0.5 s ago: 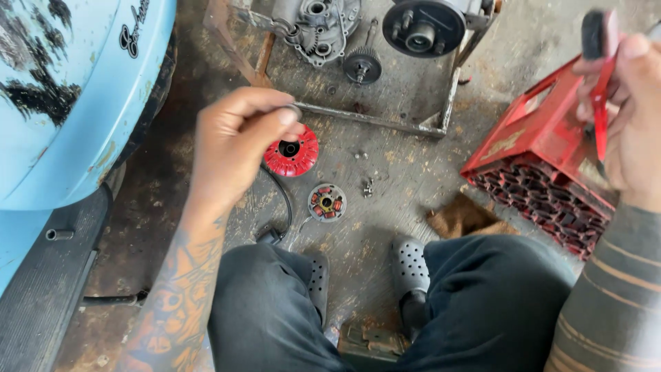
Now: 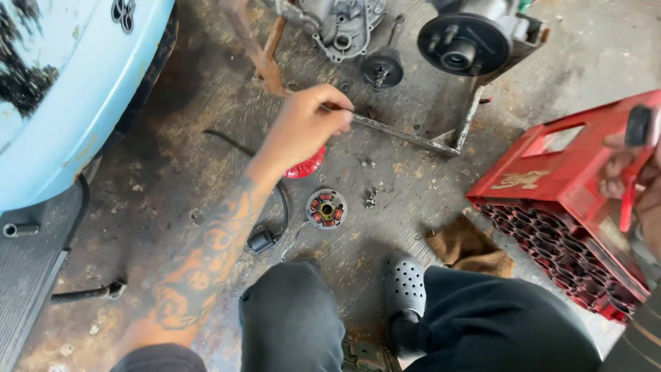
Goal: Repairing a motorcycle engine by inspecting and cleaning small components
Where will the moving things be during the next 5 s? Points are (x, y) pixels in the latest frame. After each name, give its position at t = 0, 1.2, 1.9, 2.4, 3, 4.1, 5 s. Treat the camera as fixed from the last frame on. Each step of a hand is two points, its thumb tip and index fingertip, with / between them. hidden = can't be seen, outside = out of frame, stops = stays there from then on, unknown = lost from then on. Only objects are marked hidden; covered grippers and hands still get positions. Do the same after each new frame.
red-handled brush: (634, 165) (416, 194) (413, 184) (409, 184) (406, 187) (403, 188) (400, 194)
small metal washer: (348, 114) (360, 152) (359, 152) (361, 150) hidden hidden hidden
left hand: (345, 119)/(348, 114) (355, 153)/(357, 148) (355, 154)/(359, 147) (356, 152)/(359, 145) (358, 152)/(360, 148) (360, 149)/(366, 144) (363, 156)/(367, 145)
right hand: (658, 136)/(610, 144) (407, 187)/(404, 190) (405, 189)/(402, 192) (402, 192)/(400, 194) (401, 197)/(398, 202) (397, 197)/(395, 199) (393, 203)/(391, 203)

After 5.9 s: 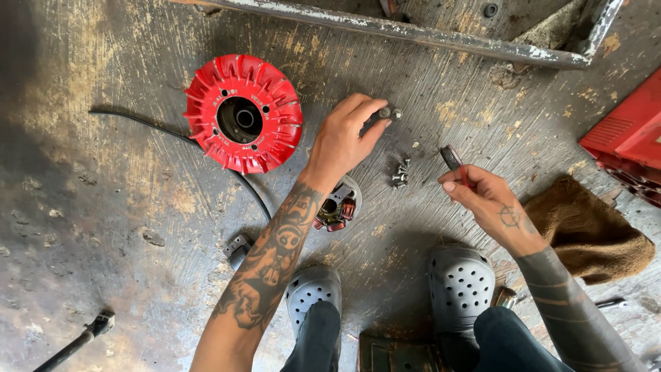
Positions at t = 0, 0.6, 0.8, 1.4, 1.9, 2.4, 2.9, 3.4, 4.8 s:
red-handled brush: (456, 167) (471, 186) (479, 199) (521, 222) (510, 237) (505, 240) (502, 242) (497, 241) (469, 226)
small metal washer: (384, 112) (434, 185) (442, 202) (451, 226) (453, 243) (458, 250) (455, 249) (458, 256) (395, 169)
small metal nut: (384, 113) (437, 185) (446, 199) (469, 240) (463, 249) (463, 250) (459, 249) (459, 250) (398, 171)
left hand: (386, 121)/(387, 104) (434, 199)/(445, 173) (438, 213)/(452, 192) (446, 246)/(451, 216) (448, 258)/(453, 230) (458, 269)/(457, 238) (454, 265)/(454, 237) (458, 269)/(458, 244) (390, 182)/(391, 166)
right hand: (445, 186)/(442, 183) (456, 189)/(442, 171) (450, 209)/(444, 187) (469, 252)/(478, 229) (463, 264)/(467, 243) (463, 261)/(467, 243) (459, 260)/(463, 243) (454, 256)/(458, 241) (453, 216)/(439, 199)

